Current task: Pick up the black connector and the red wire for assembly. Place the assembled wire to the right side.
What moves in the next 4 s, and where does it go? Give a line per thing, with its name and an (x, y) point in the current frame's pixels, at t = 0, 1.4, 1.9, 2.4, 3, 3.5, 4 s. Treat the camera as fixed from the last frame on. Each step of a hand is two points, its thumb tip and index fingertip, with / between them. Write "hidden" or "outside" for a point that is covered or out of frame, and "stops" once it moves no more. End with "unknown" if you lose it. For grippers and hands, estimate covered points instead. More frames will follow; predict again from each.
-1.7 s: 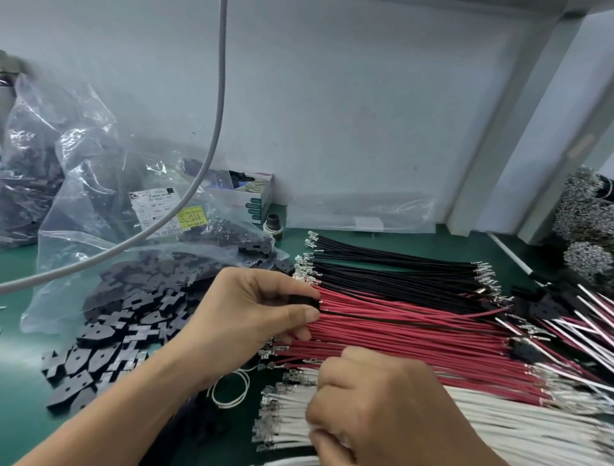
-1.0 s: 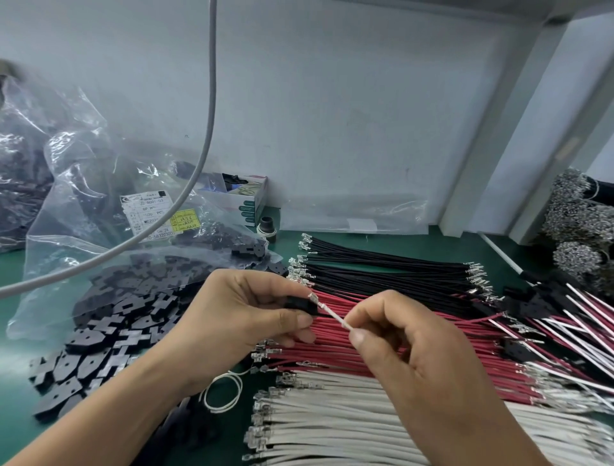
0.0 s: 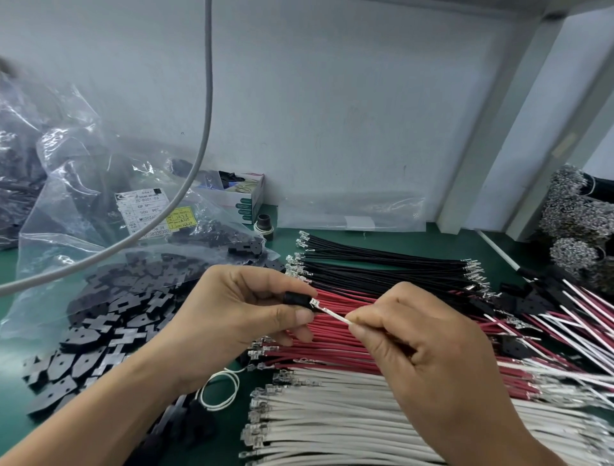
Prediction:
white wire: (336, 316) (337, 302) hidden hidden hidden hidden hidden
black connector: hidden hidden hidden (229, 305) (258, 281) (278, 284) (303, 300)
black wire: hidden hidden hidden hidden (334, 264) (352, 240) (346, 297)
left hand: (309, 318)/(317, 293) (318, 316)/(321, 295) (243, 272)/(253, 265) (237, 300)/(241, 293) (261, 292)/(270, 280) (287, 295)/(298, 278) (311, 316)/(319, 289)
right hand: (355, 319)/(348, 323) (358, 300)/(357, 305) unknown

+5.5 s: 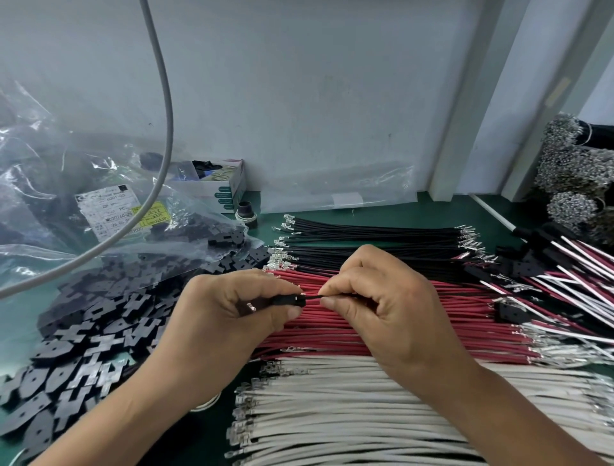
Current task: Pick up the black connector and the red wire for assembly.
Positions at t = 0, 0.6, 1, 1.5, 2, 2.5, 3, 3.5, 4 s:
black connector: (286, 302) (259, 266) (252, 265) (257, 268) (254, 270) (257, 284) (262, 283) (274, 291) (275, 291)
black wire: (316, 297) (311, 269) (316, 269) (307, 272) hidden hidden hidden hidden hidden
red wire: hidden hidden (300, 308) (308, 266) (310, 270) (308, 280) (308, 281) (308, 293) (316, 291)
left hand: (298, 314)/(304, 290) (274, 280)/(273, 248) (266, 272)/(262, 251) (250, 263)/(269, 258) (250, 261)/(269, 262) (258, 269)/(277, 278) (271, 266)/(285, 278) (283, 308)/(288, 280) (285, 305)/(287, 281)
right hand: (324, 295)/(323, 296) (313, 298)/(315, 288) (300, 315)/(299, 306) (336, 270)/(318, 251) (339, 271)/(333, 262) (350, 281)/(334, 270) (333, 278)/(325, 272) (317, 290)/(317, 293) (325, 288)/(330, 290)

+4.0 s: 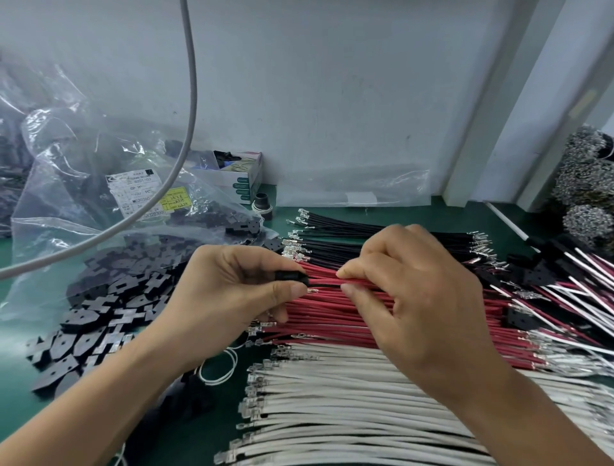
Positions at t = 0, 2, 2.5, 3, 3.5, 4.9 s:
black connector: (292, 279) (285, 268) (282, 264) (284, 270) (292, 277) hidden
red wire: (331, 282) (387, 275) hidden hidden hidden hidden
right hand: (340, 279)/(344, 281) (304, 335)/(298, 320) (350, 267)/(342, 279) (348, 267)/(341, 277) (338, 273)/(330, 280) unknown

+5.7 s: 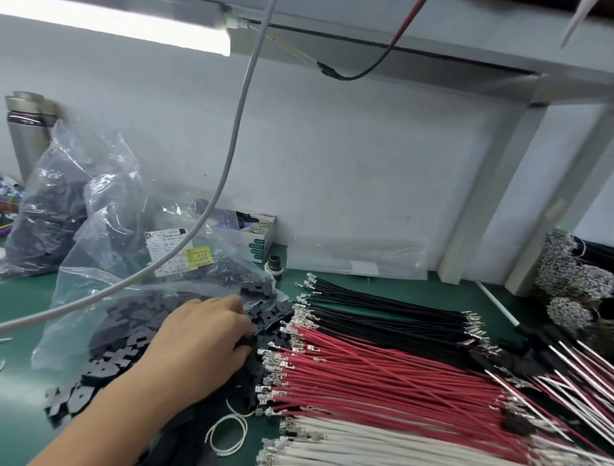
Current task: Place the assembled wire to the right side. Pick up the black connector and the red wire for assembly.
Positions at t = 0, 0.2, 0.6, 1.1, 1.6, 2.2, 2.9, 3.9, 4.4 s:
black connector: hidden hidden (246, 320) (259, 313) (294, 327) (303, 335) (308, 346) (290, 313) (298, 318)
black wire: hidden hidden (335, 314) (353, 266) (343, 334) (341, 341) (334, 349) (337, 325) (342, 340)

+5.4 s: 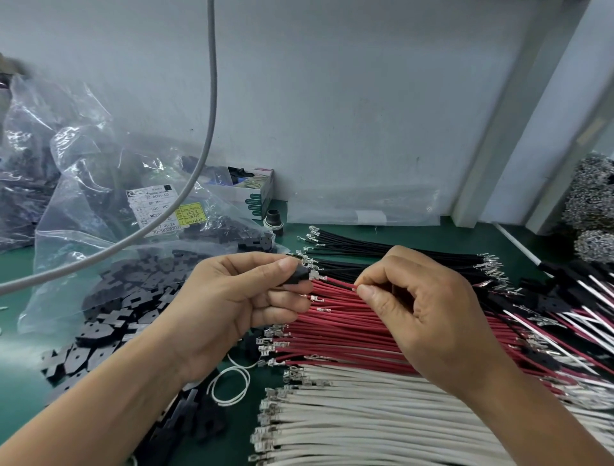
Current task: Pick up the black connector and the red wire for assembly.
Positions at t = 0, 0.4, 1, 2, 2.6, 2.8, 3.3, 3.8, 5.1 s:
black connector: (298, 275) (296, 277) (301, 288) (302, 291) (304, 290) (304, 291) (305, 294) (305, 293) (307, 300)
red wire: (342, 283) (340, 288) (340, 293) (333, 303) (402, 315) (399, 315) (404, 317) hidden hidden
white wire: hidden hidden hidden hidden hidden hidden (329, 392) (354, 305) (348, 312)
left hand: (290, 264)/(304, 266) (291, 262)/(305, 270) (298, 273)/(307, 281) (316, 303)/(318, 293) (316, 303)/(316, 289) (314, 304)/(316, 289) (315, 310)/(318, 290) (316, 311)/(320, 290) (321, 315)/(327, 298)
right hand: (364, 288)/(361, 298) (361, 292)/(358, 301) (360, 295)/(359, 305) (340, 303)/(349, 314) (315, 435)/(308, 391) (319, 428)/(313, 399) (332, 392)/(327, 374) (375, 315)/(371, 324) (365, 313)/(361, 318)

